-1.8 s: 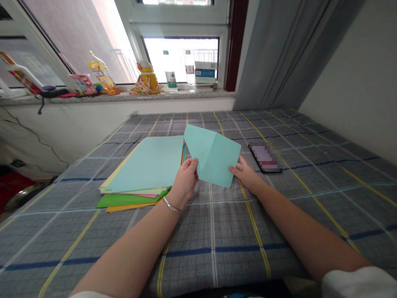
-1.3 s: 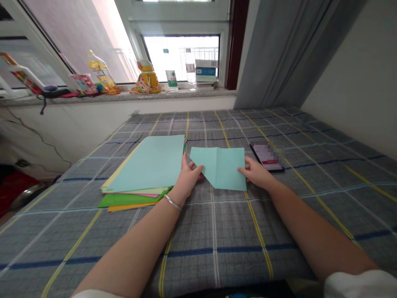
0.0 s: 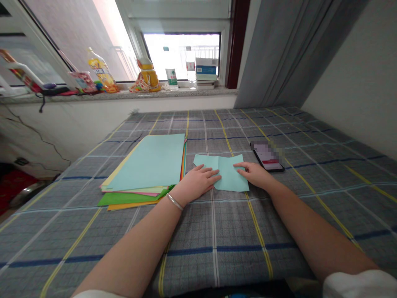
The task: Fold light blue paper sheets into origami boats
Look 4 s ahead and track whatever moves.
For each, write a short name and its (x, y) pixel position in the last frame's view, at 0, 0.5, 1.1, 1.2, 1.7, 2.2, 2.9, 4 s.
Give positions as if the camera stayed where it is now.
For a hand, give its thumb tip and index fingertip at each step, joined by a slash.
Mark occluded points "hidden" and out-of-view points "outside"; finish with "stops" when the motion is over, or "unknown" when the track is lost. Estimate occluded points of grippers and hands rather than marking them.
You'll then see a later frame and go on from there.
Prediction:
left hand: (215, 186)/(222, 179) (212, 177)/(220, 170) (217, 187)/(222, 175) (217, 187)/(220, 173) (214, 179)/(216, 167) (215, 187)/(218, 169) (218, 189)/(215, 167) (216, 191)/(216, 169)
right hand: (238, 171)/(233, 166) (237, 171)/(232, 165) (242, 176)/(232, 172) (246, 178)/(233, 171) (245, 183)/(235, 179) (231, 172)/(230, 173) (224, 171)/(225, 169) (224, 171)/(226, 170)

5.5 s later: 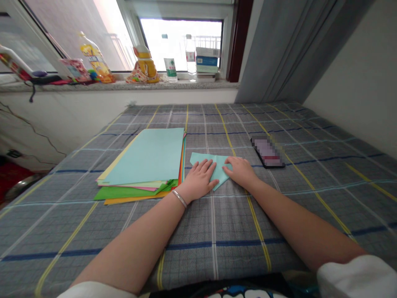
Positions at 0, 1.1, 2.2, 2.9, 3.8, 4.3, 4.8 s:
left hand: (218, 180)/(216, 164) (220, 182)/(218, 166) (211, 191)/(214, 163) (221, 186)/(219, 166) stops
right hand: (224, 167)/(225, 165) (220, 176)/(222, 174) (220, 182)/(221, 173) (222, 180)/(226, 169) (228, 177)/(234, 169) (239, 169)/(240, 169) (244, 166)/(241, 169)

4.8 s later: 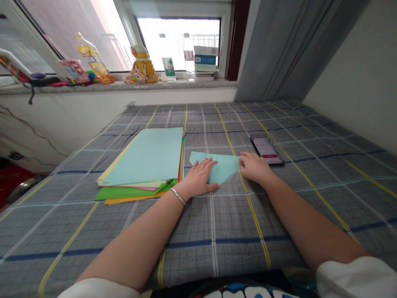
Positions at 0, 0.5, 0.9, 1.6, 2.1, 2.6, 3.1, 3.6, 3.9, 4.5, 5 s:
folded light blue paper sheet: (218, 166) (218, 167) (216, 168) (217, 162) (218, 162) (218, 163) (218, 161) (213, 154) (214, 150) (215, 157) (216, 154)
left hand: (218, 186)/(216, 163) (215, 190)/(216, 162) (210, 192)/(217, 164) (217, 171)/(214, 174) (221, 176)/(220, 177) (219, 172)/(218, 173) (209, 161)/(208, 164) (197, 152)/(195, 156) (193, 149)/(190, 153) (212, 166)/(211, 166) (207, 163)/(207, 164)
right hand: (243, 165)/(241, 167) (241, 167)/(233, 159) (230, 177)/(225, 176) (229, 167)/(226, 168) (225, 172)/(221, 175) (227, 171)/(225, 174) (235, 164)/(234, 166) (240, 160)/(241, 161) (242, 158)/(243, 159) (227, 174)/(228, 168) (236, 159)/(234, 161)

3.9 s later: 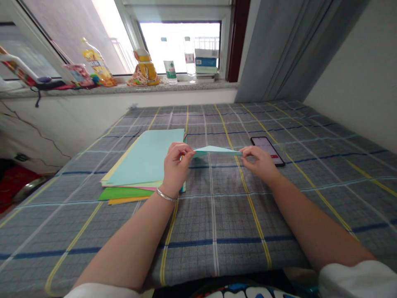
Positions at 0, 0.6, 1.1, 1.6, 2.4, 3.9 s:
folded light blue paper sheet: (215, 151) (216, 158) stops
left hand: (194, 150)/(191, 154) (213, 167)/(212, 167) (208, 164)/(208, 164) (219, 171)/(219, 172) (209, 167)/(208, 169) (205, 167)/(200, 165)
right hand: (243, 158)/(244, 160) (227, 174)/(229, 169) (236, 160)/(234, 162) (224, 171)/(222, 173) (233, 167)/(229, 168) (238, 160)/(237, 161)

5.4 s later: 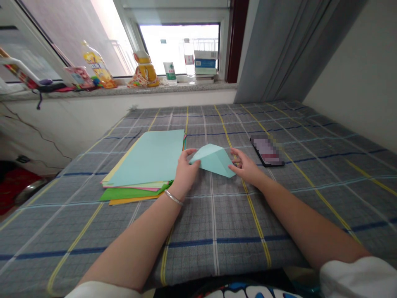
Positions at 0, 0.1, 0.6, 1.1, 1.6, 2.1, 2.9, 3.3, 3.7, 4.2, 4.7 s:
folded light blue paper sheet: (215, 159) (215, 158) (215, 177) (214, 176) (221, 175) stops
right hand: (229, 166)/(229, 149) (230, 164)/(230, 148) (236, 156)/(233, 149) (233, 164)/(233, 164) (237, 166)/(241, 171) (238, 166)/(241, 173) (235, 166)/(234, 166) (236, 166)/(233, 166) (222, 186)/(214, 167) (228, 195)/(217, 172) (229, 189)/(224, 185)

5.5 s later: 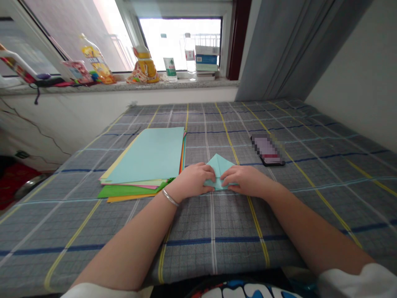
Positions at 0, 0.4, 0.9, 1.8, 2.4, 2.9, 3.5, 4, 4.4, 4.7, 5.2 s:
left hand: (214, 189)/(214, 184) (212, 188)/(206, 188) (208, 170)/(205, 172) (208, 169)/(204, 170) (215, 176)/(220, 169) (222, 185)/(225, 169) (223, 186)/(231, 173) (223, 186)/(229, 172) (224, 186)/(227, 171) (224, 186)/(223, 166) (223, 188)/(225, 167)
right hand: (230, 187)/(224, 190) (231, 181)/(229, 183) (231, 170)/(233, 171) (227, 167)/(230, 167) (227, 167)/(230, 167) (241, 168)/(239, 161) (242, 168)/(242, 162) (246, 174)/(245, 165) (250, 158)/(247, 156) (227, 168)/(226, 163) (231, 166)/(229, 164)

